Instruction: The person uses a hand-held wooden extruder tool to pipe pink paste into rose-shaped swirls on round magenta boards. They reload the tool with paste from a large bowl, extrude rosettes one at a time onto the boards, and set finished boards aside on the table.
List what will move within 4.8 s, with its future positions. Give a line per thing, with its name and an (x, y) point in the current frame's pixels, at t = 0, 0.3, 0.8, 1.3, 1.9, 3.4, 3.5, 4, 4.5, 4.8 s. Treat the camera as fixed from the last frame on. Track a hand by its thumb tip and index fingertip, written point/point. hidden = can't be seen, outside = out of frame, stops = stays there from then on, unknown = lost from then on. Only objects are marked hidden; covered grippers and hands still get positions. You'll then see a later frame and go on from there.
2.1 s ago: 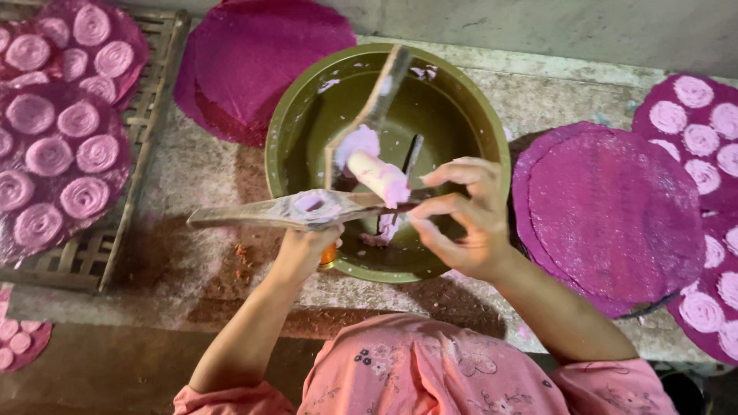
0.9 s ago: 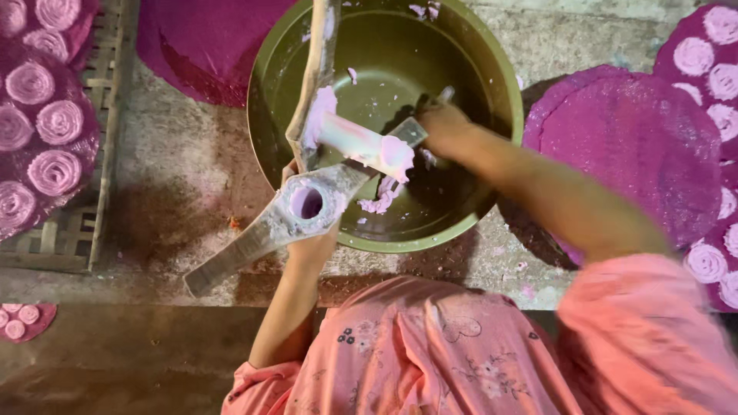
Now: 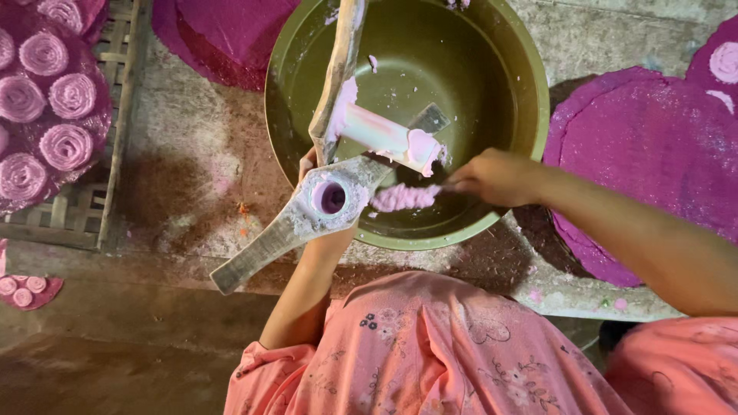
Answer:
wooden hand extruder press: (332, 167) (335, 165) (362, 154) (386, 151) (336, 86) (339, 110) (353, 110) (333, 83) (291, 102) (358, 137)
thin metal spatula knife: (438, 190) (464, 155) (492, 185) (448, 189) (430, 126) (421, 140) (401, 145) (428, 153) (487, 172) (488, 159)
left hand: (376, 175)/(353, 140) (380, 176)/(352, 138) (371, 155)/(336, 107) (392, 186)/(400, 180) (348, 113)/(339, 102) (362, 131)/(356, 102) (360, 127)/(346, 100) (350, 105)/(342, 81) (326, 128)/(262, 76) (368, 140)/(326, 84)
right hand: (454, 184)/(444, 186) (489, 159)/(489, 160) (530, 189)/(511, 192) (495, 208)/(478, 184) (456, 184)/(447, 146) (468, 183)/(459, 148) (439, 186)/(429, 155) (461, 179)/(458, 154) (504, 180)/(503, 176) (527, 169)/(502, 159)

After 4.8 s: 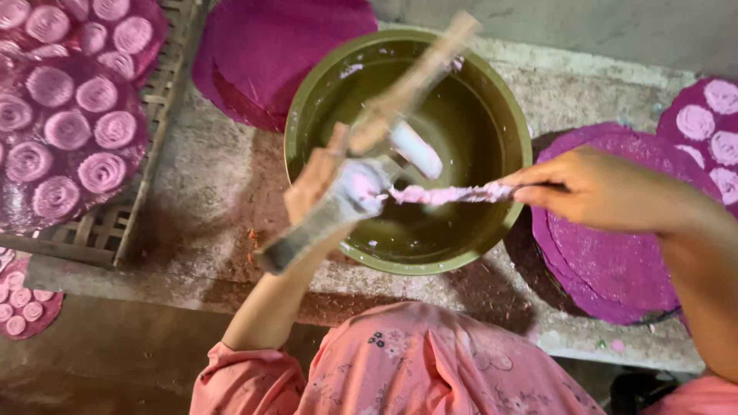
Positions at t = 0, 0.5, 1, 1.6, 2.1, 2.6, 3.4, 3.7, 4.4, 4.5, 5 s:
wooden hand extruder press: (363, 167) (302, 134) (539, 234) (726, 354) (734, 258) outside (699, 244) (716, 229) (707, 246) (724, 252) (702, 250)
thin metal spatula knife: (479, 194) (497, 181) (400, 159) stops
left hand: (372, 171)/(339, 123) (330, 169)/(330, 155) (462, 274)/(480, 241) (669, 342)/(667, 319) outside (676, 206)/(728, 197) (623, 160)/(645, 164) (636, 149)/(660, 154) (624, 158)/(652, 167) (634, 163)/(663, 169) (616, 162)/(642, 168)
right hand: (510, 199)/(489, 191) (505, 215)/(487, 193) (681, 248)/(653, 153) outside outside/(729, 275) outside/(726, 302) outside/(720, 305) outside outside/(733, 317) outside outside/(731, 323)

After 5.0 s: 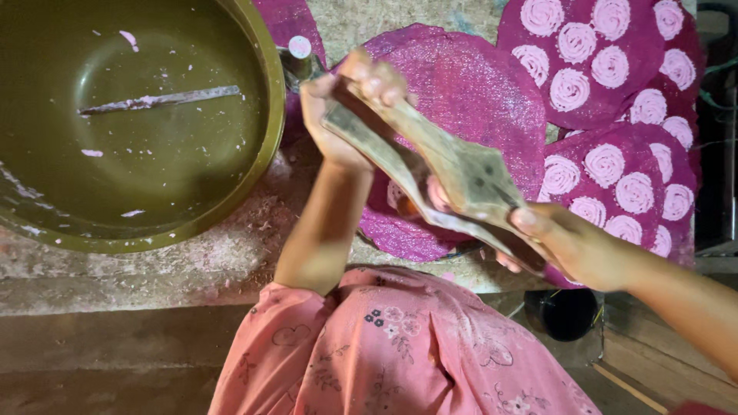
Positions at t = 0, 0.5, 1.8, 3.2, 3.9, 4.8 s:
wooden hand extruder press: (450, 179) (485, 140) (618, 200) (410, 154) (421, 153) (398, 158)
round magenta mesh mat: (441, 129) (441, 129) (445, 146) (433, 146) stops
left hand: (327, 78)/(355, 83) (377, 12)/(412, 27) (365, 196)/(387, 169) (292, 67)/(323, 85) (295, 74)/(320, 83) (275, 71)/(307, 82)
right hand: (526, 214)/(509, 250) (555, 179)/(524, 202) (648, 287)/(581, 216) (480, 182)/(476, 221) (491, 179)/(498, 221) (467, 185)/(475, 230)

